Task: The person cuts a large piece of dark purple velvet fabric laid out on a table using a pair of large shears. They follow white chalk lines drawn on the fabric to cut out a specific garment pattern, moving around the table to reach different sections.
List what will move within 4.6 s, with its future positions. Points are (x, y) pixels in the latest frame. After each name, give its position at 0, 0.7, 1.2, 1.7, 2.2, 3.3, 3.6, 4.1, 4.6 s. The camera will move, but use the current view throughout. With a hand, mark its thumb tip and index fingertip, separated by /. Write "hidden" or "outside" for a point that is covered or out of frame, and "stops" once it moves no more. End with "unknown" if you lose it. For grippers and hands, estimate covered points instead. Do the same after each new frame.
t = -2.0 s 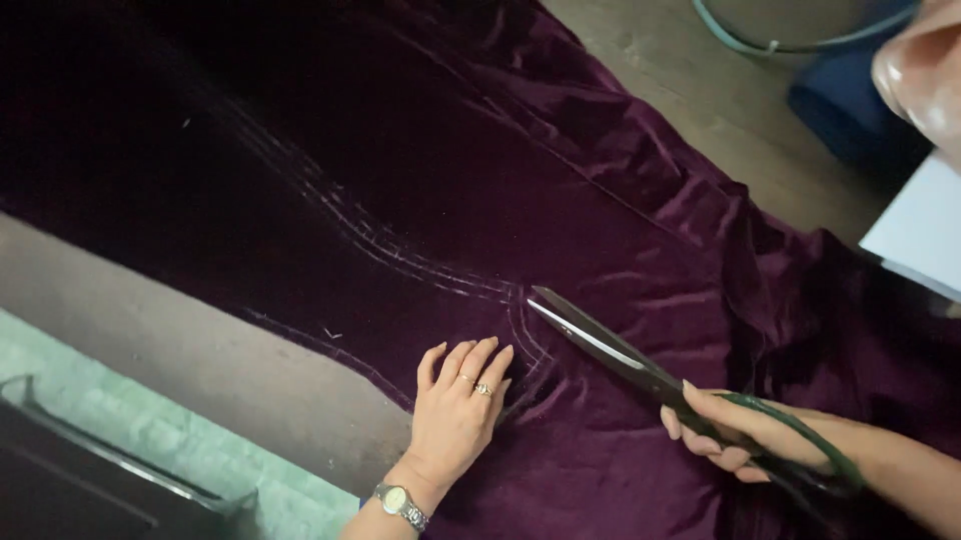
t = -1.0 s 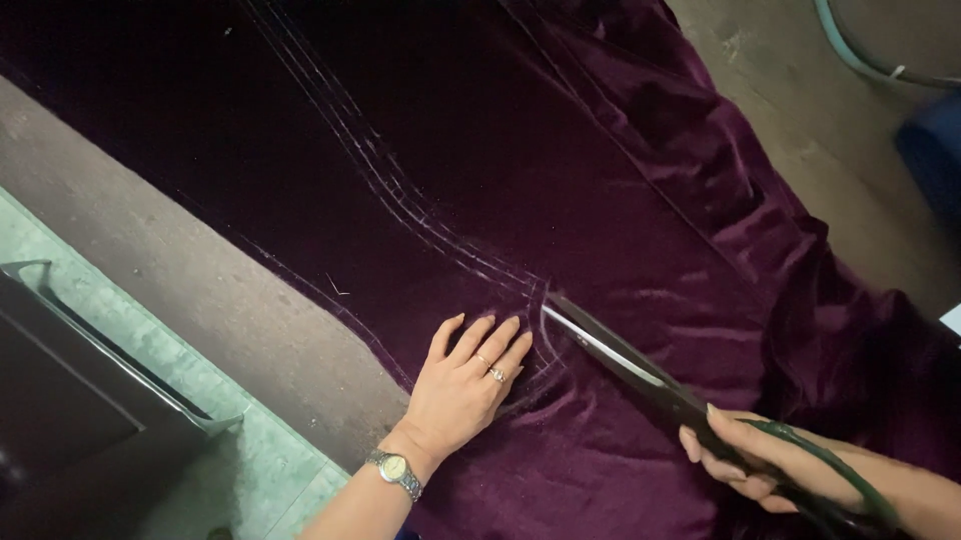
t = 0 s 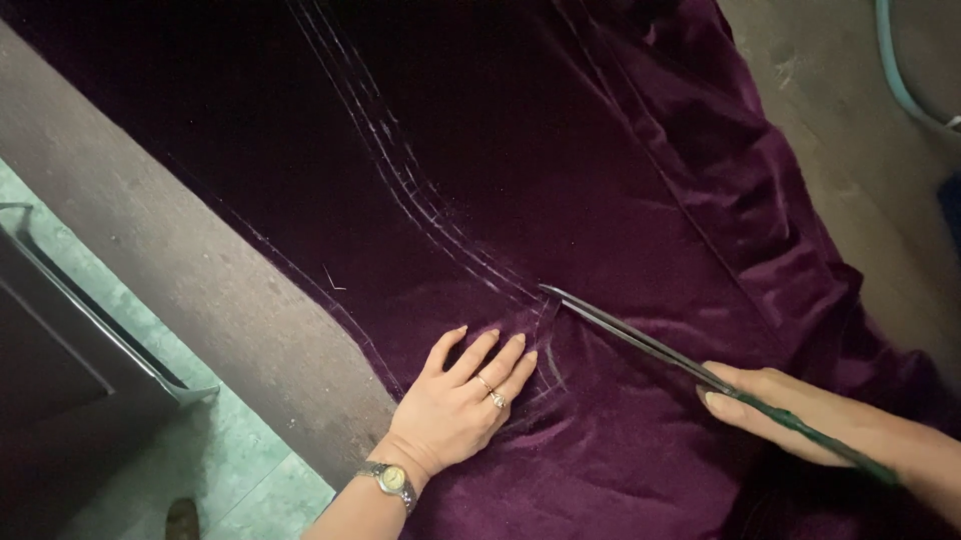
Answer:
large green-handled shears: (709, 378) (707, 383) (708, 388) (673, 370) (657, 367) (630, 375) (599, 357) (596, 355) (575, 345)
left hand: (512, 395)/(533, 357) (514, 394)/(534, 355) (515, 395)/(534, 358) (513, 397)/(534, 359) (511, 399)/(532, 361) (502, 408)/(519, 371) (350, 325)/(358, 277) (325, 305)/(340, 258) (323, 300)/(341, 255)
right hand: (700, 401)/(725, 427) (695, 403)/(728, 428) (693, 407)/(725, 429) (654, 388)/(691, 408) (638, 385)/(669, 402) (604, 387)/(625, 415) (574, 365)/(611, 387) (571, 364)/(615, 387) (550, 356)/(586, 380)

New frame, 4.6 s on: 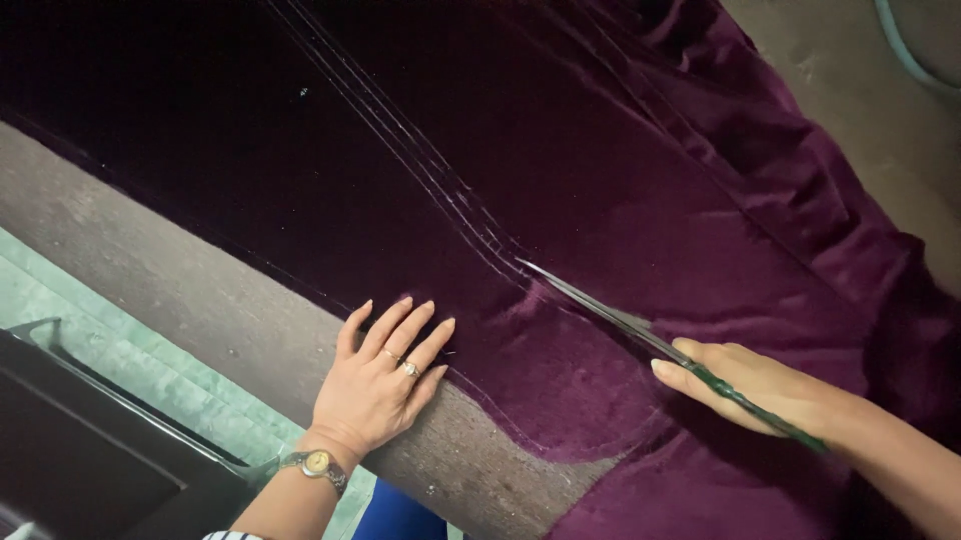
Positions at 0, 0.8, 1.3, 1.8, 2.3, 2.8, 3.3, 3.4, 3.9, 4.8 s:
large green-handled shears: (679, 357) (661, 363) (630, 358) (600, 343) (582, 339) (576, 334) (568, 317) (568, 315) (547, 281) (520, 242)
left hand: (445, 366)/(454, 322) (442, 364)/(450, 319) (437, 362)/(446, 316) (432, 359)/(439, 314) (427, 358)/(434, 314) (389, 351)/(399, 303) (216, 186)/(223, 144) (220, 186)/(228, 142) (226, 181)/(238, 140) (220, 174)/(234, 133)
right hand: (660, 372)/(696, 388) (640, 375)/(676, 397) (603, 364)/(648, 387) (574, 353)/(610, 378) (555, 344)/(597, 372) (551, 346)/(566, 372) (541, 320)/(579, 349) (543, 321)/(582, 347) (520, 286)/(548, 316) (494, 251)/(533, 272)

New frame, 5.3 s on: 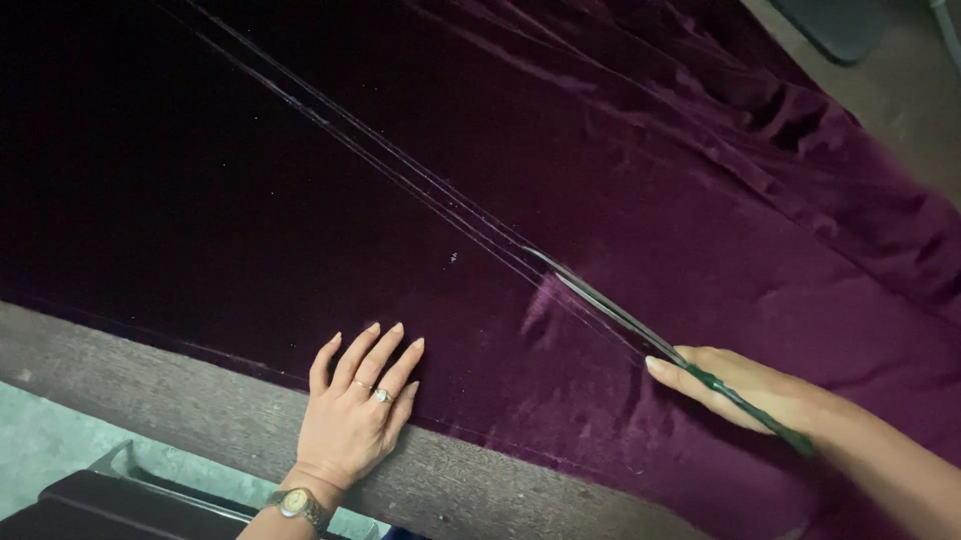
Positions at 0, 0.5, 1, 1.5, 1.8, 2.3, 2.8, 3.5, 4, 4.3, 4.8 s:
large green-handled shears: (674, 355) (672, 352) (637, 324) (633, 328) (608, 306) (600, 304) (557, 266) (520, 236) (508, 227) (474, 203) (459, 193)
left hand: (414, 381)/(423, 342) (414, 378)/(421, 338) (414, 378)/(420, 337) (401, 379)/(407, 335) (220, 309)/(199, 261) (190, 290)/(168, 236) (190, 287)/(168, 233) (189, 284)/(166, 232) (189, 281)/(165, 229) (184, 281)/(161, 226) (179, 279)/(155, 224)
right hand: (650, 368)/(691, 386) (648, 367)/(688, 385) (613, 336)/(650, 360) (609, 340)/(654, 356) (583, 319)/(621, 336) (576, 316)/(619, 337) (535, 280)/(578, 300) (495, 249)/(538, 267) (480, 240)/(528, 254) (447, 215)/(495, 233) (429, 206)/(476, 227)

